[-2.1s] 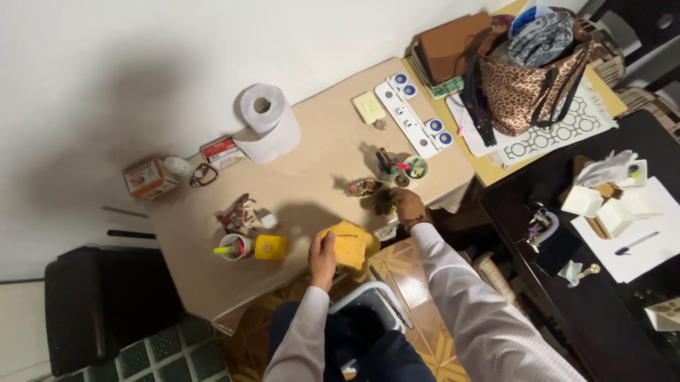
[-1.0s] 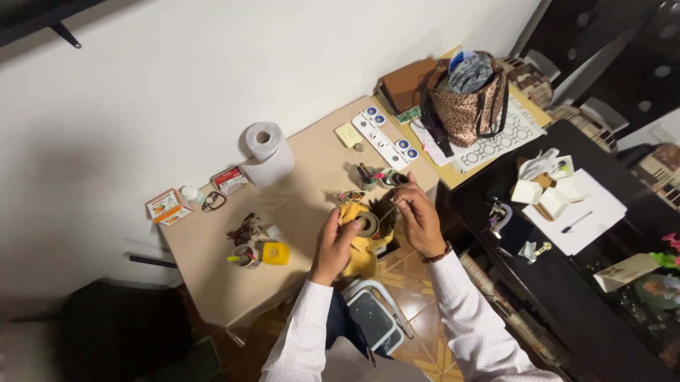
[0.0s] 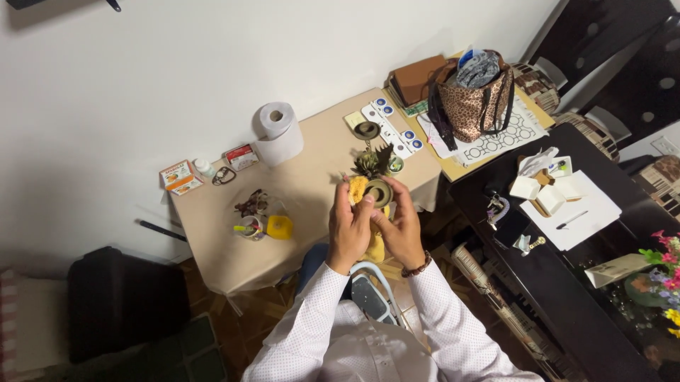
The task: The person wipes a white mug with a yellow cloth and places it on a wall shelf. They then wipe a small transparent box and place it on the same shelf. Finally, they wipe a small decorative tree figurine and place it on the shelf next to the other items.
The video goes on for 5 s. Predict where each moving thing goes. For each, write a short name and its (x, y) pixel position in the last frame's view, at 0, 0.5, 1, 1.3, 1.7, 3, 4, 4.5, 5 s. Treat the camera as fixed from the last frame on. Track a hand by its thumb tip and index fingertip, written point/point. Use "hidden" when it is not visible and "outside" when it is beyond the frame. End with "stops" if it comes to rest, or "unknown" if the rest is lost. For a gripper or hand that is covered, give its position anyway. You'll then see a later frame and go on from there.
yellow cloth: (369, 225) (364, 226) (370, 227) (377, 202) (353, 250) (364, 255) (390, 244) (400, 233) (385, 226)
metal Christmas tree figurine with candle holders: (372, 164) (376, 168) (374, 173) (376, 174) (391, 168) (409, 180) (411, 169) (397, 180) (395, 186)
left hand: (369, 196)/(360, 186) (360, 194)/(358, 171) (375, 210)/(381, 199) (373, 205)/(380, 205) (372, 209)/(389, 212) (395, 202)/(400, 206) (395, 193)/(389, 204) (409, 227)/(389, 230) (377, 200)/(376, 205)
right hand: (368, 210)/(386, 174) (382, 210)/(390, 179) (381, 214)/(381, 180) (385, 211)/(382, 177) (377, 213)/(381, 176) (415, 213)/(406, 173) (444, 219)/(435, 182) (440, 233)/(427, 185) (407, 237)/(401, 188)

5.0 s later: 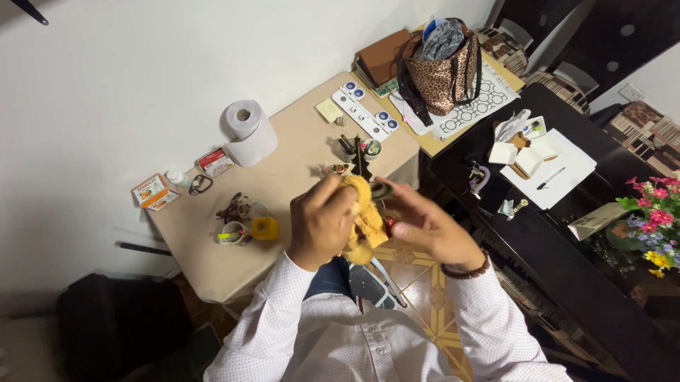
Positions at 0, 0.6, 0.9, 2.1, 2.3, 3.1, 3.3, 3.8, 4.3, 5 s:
yellow cloth: (363, 221) (373, 247) (375, 240) (380, 229) (384, 231) (374, 220) (368, 223) (342, 234) (341, 232) (355, 201)
metal Christmas tree figurine with candle holders: (368, 178) (400, 204) (403, 208) (411, 205) (412, 204) (402, 199) (402, 201) (398, 212) (393, 218) (385, 215)
left hand: (352, 194)/(352, 200) (381, 216)/(357, 224) (369, 225)/(353, 229) (382, 225)/(378, 207) (378, 223)/(383, 217) (371, 208)/(373, 204) (374, 212)/(375, 203) (358, 204)/(362, 202) (357, 206)/(367, 208) (369, 207)/(361, 195)
right hand: (387, 229)/(375, 179) (405, 233)/(382, 173) (398, 241)/(404, 178) (398, 235)/(419, 178) (394, 235)/(424, 180) (374, 219)/(418, 170) (375, 222)/(413, 169) (399, 212)/(419, 147) (390, 229)/(373, 185) (378, 217)/(370, 182)

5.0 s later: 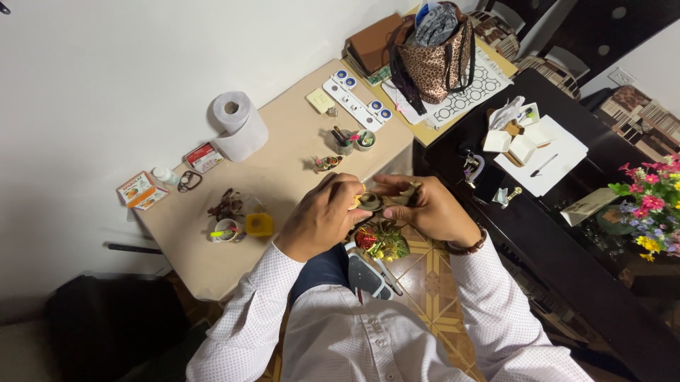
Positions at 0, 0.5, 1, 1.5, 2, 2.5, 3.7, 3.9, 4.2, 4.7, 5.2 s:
yellow cloth: (356, 203) (328, 264) (355, 230) (360, 193) (356, 178) (353, 179) (346, 241) (344, 227) (339, 233) (318, 222) (348, 259)
metal Christmas tree figurine with candle holders: (387, 215) (385, 205) (384, 203) (376, 209) (373, 205) (374, 201) (382, 207) (390, 206) (396, 207) (385, 210) (386, 212)
left hand: (371, 209)/(361, 196) (370, 195)/(373, 189) (372, 193)/(355, 185) (368, 198)/(363, 180) (374, 203)/(358, 184) (373, 194)/(358, 182) (374, 201)/(375, 200) (356, 191)/(348, 188) (314, 184)/(317, 188) (285, 178)/(285, 179) (336, 202)/(353, 201)
right hand: (379, 218)/(369, 181) (382, 203)/(383, 166) (377, 207)/(385, 167) (379, 226)/(366, 178) (373, 220)/(366, 173) (375, 220)/(376, 172) (382, 222)/(382, 171) (395, 217)/(392, 169) (402, 217)/(393, 173) (399, 224)/(391, 177) (406, 224)/(389, 174)

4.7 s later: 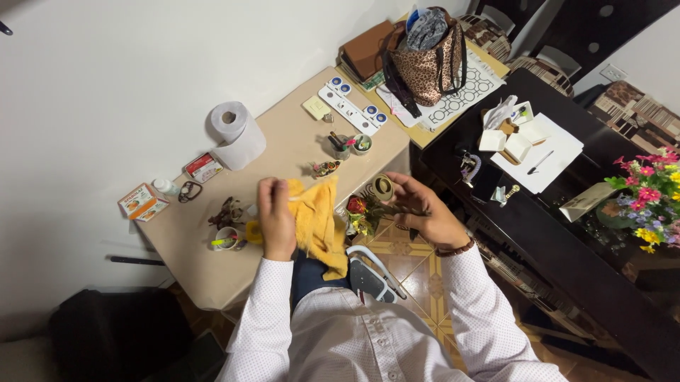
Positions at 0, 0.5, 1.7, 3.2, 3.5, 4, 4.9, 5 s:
yellow cloth: (316, 223) (346, 259) (353, 254) (362, 237) (373, 247) (366, 239) (368, 238) (362, 237)
metal Christmas tree figurine with candle holders: (380, 208) (382, 210) (359, 188) (391, 197) (390, 203) (379, 199) (382, 198) (390, 197)
left hand: (282, 181)/(282, 182) (332, 203)/(350, 202) (344, 213)/(343, 200) (335, 213)/(347, 203) (360, 220)/(359, 212) (349, 212)/(346, 201) (347, 215)/(340, 212) (341, 209)/(336, 208)
right hand: (395, 221)/(385, 176) (401, 220)/(382, 173) (392, 226)/(378, 196) (404, 200)/(402, 190) (403, 210)/(402, 194) (415, 226)/(393, 178) (393, 217)/(394, 184) (400, 210)/(394, 182)

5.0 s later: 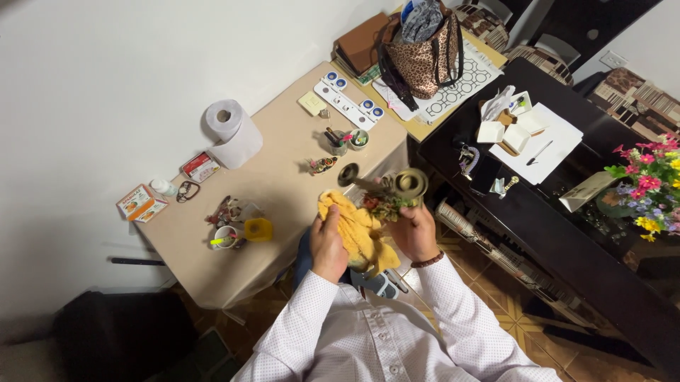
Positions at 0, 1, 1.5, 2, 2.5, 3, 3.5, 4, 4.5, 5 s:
yellow cloth: (358, 233) (349, 187) (363, 211) (355, 220) (363, 227) (356, 232) stops
metal Christmas tree figurine with candle holders: (385, 192) (386, 206) (394, 213) (394, 212) stops
left hand: (336, 206)/(332, 204) (328, 183)/(345, 164) (355, 202)/(355, 185) (359, 214)/(354, 203) (368, 203)/(350, 216) (374, 217)/(348, 222) (363, 204)/(350, 224) (368, 199)/(350, 215) (367, 205)/(353, 216) (369, 207)/(356, 219)
right hand: (396, 206)/(389, 177) (413, 188)/(398, 199) (413, 183)/(399, 194) (406, 188)/(399, 195) (402, 188)/(395, 188) (396, 190)/(391, 190) (396, 190)/(394, 193) (395, 188)/(391, 190) stops

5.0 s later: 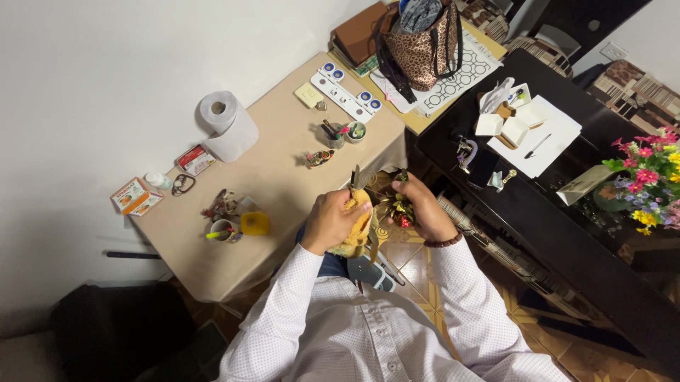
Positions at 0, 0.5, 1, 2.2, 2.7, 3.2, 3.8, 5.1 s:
metal Christmas tree figurine with candle holders: (387, 207) (387, 210) (384, 192) (367, 186) (375, 181) (383, 174) stops
left hand: (367, 201)/(354, 213) (369, 206)/(357, 214) (369, 204)/(368, 206) (346, 195)/(340, 213) (348, 195)/(349, 216) (363, 208)/(359, 216) (354, 195)/(352, 209) (350, 193)/(350, 205)
right hand: (391, 184)/(387, 182) (386, 176)/(398, 164) (404, 187)/(401, 164) (374, 197)/(369, 190) (398, 185)/(388, 189) (404, 180)/(392, 182) (403, 181)/(390, 181) (388, 193)/(387, 180)

